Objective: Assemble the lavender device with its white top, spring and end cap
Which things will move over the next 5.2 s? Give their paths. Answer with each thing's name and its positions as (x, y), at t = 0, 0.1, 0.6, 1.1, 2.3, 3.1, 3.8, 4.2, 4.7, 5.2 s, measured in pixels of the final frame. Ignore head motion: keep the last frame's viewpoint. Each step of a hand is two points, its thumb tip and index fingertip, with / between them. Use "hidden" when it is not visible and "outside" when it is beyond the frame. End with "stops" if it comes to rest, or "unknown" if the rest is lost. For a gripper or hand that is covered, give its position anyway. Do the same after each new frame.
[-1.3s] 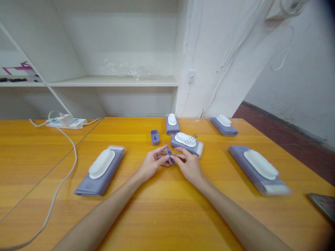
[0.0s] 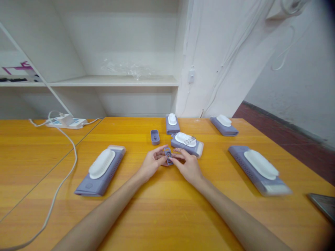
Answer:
right hand: (172, 157)/(173, 151) (171, 159)/(172, 151) (171, 159)/(171, 150) (170, 160)/(170, 155) (173, 156)/(173, 158) (172, 156)/(173, 160) (172, 155)/(173, 157) (171, 155)/(173, 156) (171, 157)/(172, 157) (173, 152)/(171, 154)

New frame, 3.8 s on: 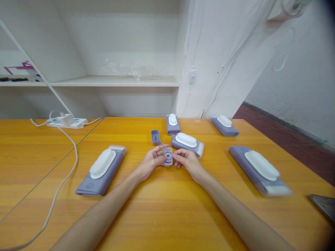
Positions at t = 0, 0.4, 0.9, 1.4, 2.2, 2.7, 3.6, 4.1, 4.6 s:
metal spring with lavender plate: (167, 156) (168, 156) (169, 159) (169, 155) (171, 153) (170, 153) (160, 157) (188, 162) (207, 162)
lavender end cap: (155, 137) (155, 137) (155, 137) (155, 137) (155, 137) (155, 137) (155, 137) (155, 137) (159, 147)
left hand: (168, 156)/(169, 146) (168, 157)/(169, 147) (169, 160)/(170, 148) (167, 155)/(168, 146) (168, 154)/(166, 148) (166, 151)/(163, 149) (154, 148)/(156, 153) (159, 149)/(159, 146) (161, 152)/(157, 148)
right hand: (173, 155)/(174, 157) (172, 156)/(174, 156) (172, 157)/(173, 157) (174, 152)/(171, 154) (169, 160)/(169, 151) (170, 159)/(170, 148) (178, 156)/(179, 144) (182, 154)/(183, 153) (177, 150)/(181, 153)

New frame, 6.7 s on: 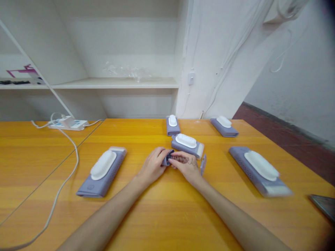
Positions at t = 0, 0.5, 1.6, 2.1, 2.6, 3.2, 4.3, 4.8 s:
metal spring with lavender plate: (203, 165) (202, 165) (202, 167) (151, 116) (163, 123) (147, 119) (151, 119) (155, 123)
lavender end cap: (167, 158) (168, 159) (167, 161) (153, 144) (151, 144) (147, 144) (144, 144) (142, 144)
lavender device body with white top: (187, 145) (187, 145) (187, 145) (187, 145) (187, 145) (186, 144) (192, 138) (183, 143)
left hand: (167, 161)/(172, 151) (166, 161)/(172, 151) (166, 162)/(172, 152) (158, 147)/(150, 141) (152, 143)/(149, 140) (145, 142)/(147, 141) (138, 140)/(139, 142) (137, 140)/(138, 142)
right hand: (170, 159)/(171, 155) (171, 159)/(171, 157) (171, 159)/(169, 157) (172, 159)/(170, 154) (184, 147)/(200, 134) (184, 149)/(193, 138) (191, 142)/(198, 137) (181, 150)/(192, 137)

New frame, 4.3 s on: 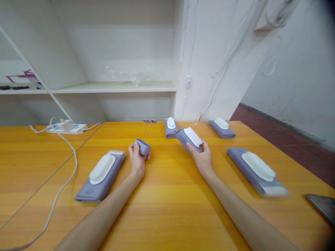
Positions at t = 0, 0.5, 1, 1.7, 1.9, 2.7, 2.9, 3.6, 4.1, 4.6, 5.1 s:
metal spring with lavender plate: (150, 122) (154, 126) (161, 133) (164, 138) (162, 136) (164, 139) (166, 142) (166, 143) hidden hidden hidden
lavender end cap: (143, 147) (141, 147) (140, 148) (141, 147) (141, 147) (138, 145) (139, 146) (140, 146) (151, 148) (156, 152) (154, 151)
lavender device body with white top: (190, 140) (181, 146) (182, 146) (175, 148) (179, 147) (184, 146) (184, 145) (182, 148) (180, 150) (176, 153) (176, 152)
left hand: (137, 143)/(138, 145) (136, 143)/(137, 145) (135, 143)/(134, 145) (136, 142)/(135, 145) (136, 143)/(136, 145) (133, 143)/(136, 144) (134, 143)/(136, 143) (133, 143)/(135, 139) (150, 146)/(151, 139) (155, 148)/(156, 142) (160, 152)/(156, 141)
right hand: (189, 144)/(197, 139) (180, 152)/(190, 139) (184, 149)/(193, 139) (182, 154)/(186, 141) (180, 152)/(189, 138) (185, 154)/(193, 139) (186, 153)/(194, 137) unknown

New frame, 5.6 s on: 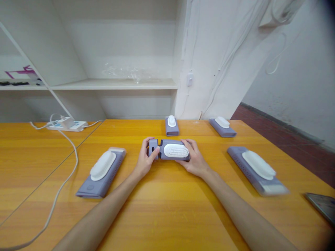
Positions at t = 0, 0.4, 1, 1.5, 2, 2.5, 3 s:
lavender end cap: (153, 149) (153, 148) (150, 149) (152, 150) (154, 152) (153, 153) (162, 148)
lavender device body with white top: (175, 150) (175, 150) (174, 151) (174, 152) (172, 156) (170, 155) (178, 149)
left hand: (158, 148)/(155, 139) (157, 146)/(155, 136) (158, 147)/(153, 143) (157, 149)/(155, 144) (161, 149)/(157, 145) (153, 146)/(154, 143) (164, 151)/(162, 146)
right hand: (178, 159)/(181, 141) (178, 159)/(181, 140) (177, 160)/(180, 141) (177, 162)/(179, 142) (177, 164)/(177, 144) (175, 164)/(178, 144) (193, 144)/(190, 142)

